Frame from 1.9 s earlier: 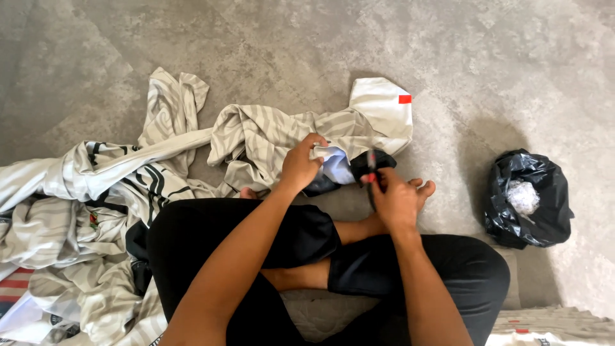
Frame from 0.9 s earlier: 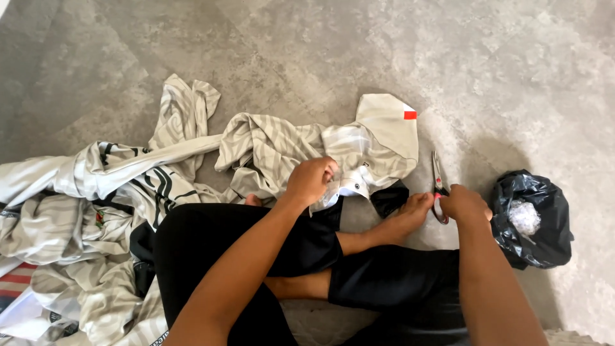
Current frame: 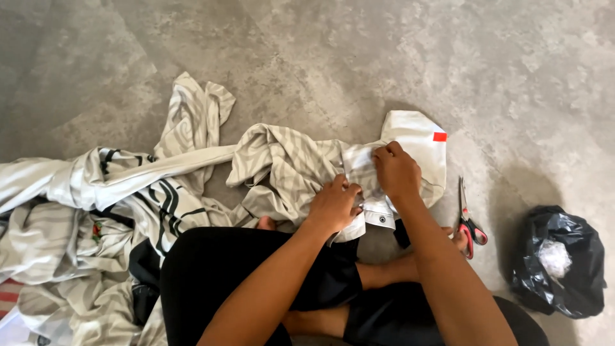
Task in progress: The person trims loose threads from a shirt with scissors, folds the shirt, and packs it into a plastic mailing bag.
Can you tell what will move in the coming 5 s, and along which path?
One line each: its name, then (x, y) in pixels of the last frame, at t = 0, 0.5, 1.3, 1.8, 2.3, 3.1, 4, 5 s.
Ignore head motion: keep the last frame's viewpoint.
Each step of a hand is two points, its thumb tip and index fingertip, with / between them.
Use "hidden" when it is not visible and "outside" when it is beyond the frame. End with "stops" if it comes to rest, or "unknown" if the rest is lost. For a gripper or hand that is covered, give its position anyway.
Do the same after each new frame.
beige patterned shirt with black collar and red sleeve patch: (332, 164) (341, 167) (352, 172) (346, 180) (353, 175) (350, 175) (349, 170) (345, 169)
left hand: (358, 210)/(356, 191) (358, 210)/(360, 193) (349, 193)/(357, 180) (309, 198)/(309, 182) (320, 222)/(328, 200) (343, 231)/(336, 206) (371, 203)/(368, 195) (368, 197)/(365, 194)
right hand: (377, 160)/(378, 157) (481, 193)/(478, 190) (493, 238)/(496, 214) (387, 232)/(386, 205) (390, 230)/(399, 208) (411, 205)/(408, 192) (386, 207)/(386, 200) (385, 202)/(387, 197)

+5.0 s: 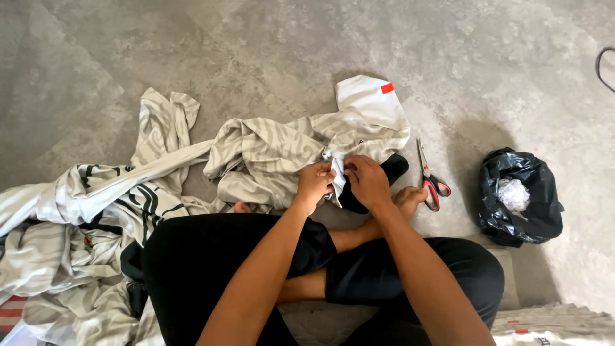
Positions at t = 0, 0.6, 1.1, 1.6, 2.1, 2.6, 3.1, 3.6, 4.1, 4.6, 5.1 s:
left hand: (335, 171)/(333, 169) (333, 175)/(331, 170) (334, 173)/(333, 167) (338, 176)/(336, 167) (339, 179)/(338, 166) (346, 178)/(342, 172) (344, 177)/(342, 172) (345, 179)/(340, 173) (345, 180)/(343, 174) stops

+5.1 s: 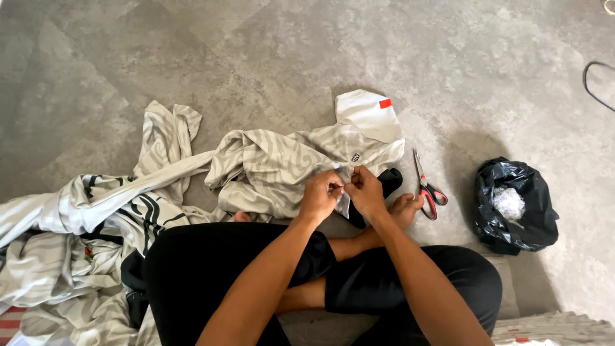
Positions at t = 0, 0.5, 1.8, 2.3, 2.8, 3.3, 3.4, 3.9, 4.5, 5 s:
left hand: (345, 189)/(343, 184) (342, 186)/(341, 182) (332, 175)/(330, 172) (321, 171)/(325, 170) (318, 176)/(321, 166) (340, 188)/(323, 188) (338, 193)/(331, 189) (328, 187)/(325, 182) (328, 182)/(325, 180) (332, 184)/(332, 181)

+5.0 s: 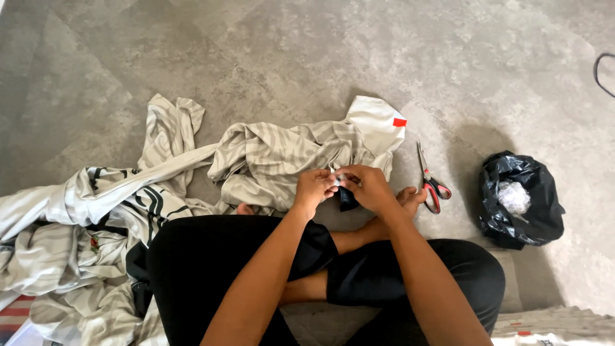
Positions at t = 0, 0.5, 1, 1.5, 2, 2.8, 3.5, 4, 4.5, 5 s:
right hand: (339, 181)/(336, 170) (342, 181)/(341, 177) (341, 182)/(342, 177) (343, 178)/(345, 176) (340, 181)/(339, 177) (341, 181)/(343, 177) (342, 184)/(339, 181) (346, 181)/(345, 177) stops

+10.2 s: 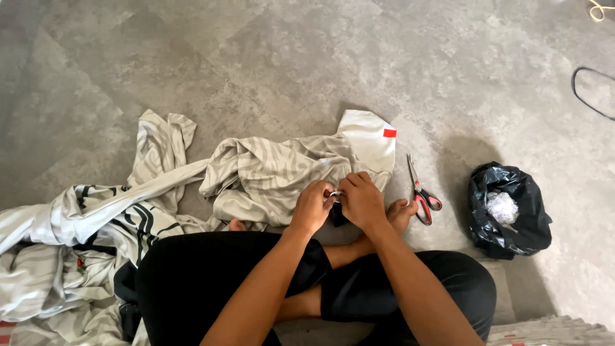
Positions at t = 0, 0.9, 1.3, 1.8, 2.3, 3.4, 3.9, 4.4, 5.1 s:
left hand: (334, 200)/(331, 192) (329, 193)/(328, 188) (327, 196)/(327, 189) (323, 193)/(324, 191) (327, 191)/(328, 189) (328, 193)/(330, 186) (335, 192)/(336, 186) (330, 192)/(331, 190) (332, 208)/(326, 193)
right hand: (343, 197)/(343, 193) (336, 195)/(338, 194) (336, 193)/(336, 194) (336, 191)/(334, 196) (335, 194)/(337, 188) (342, 190)/(340, 189) (337, 190)/(338, 191) (337, 190)/(337, 189) (341, 217)/(352, 201)

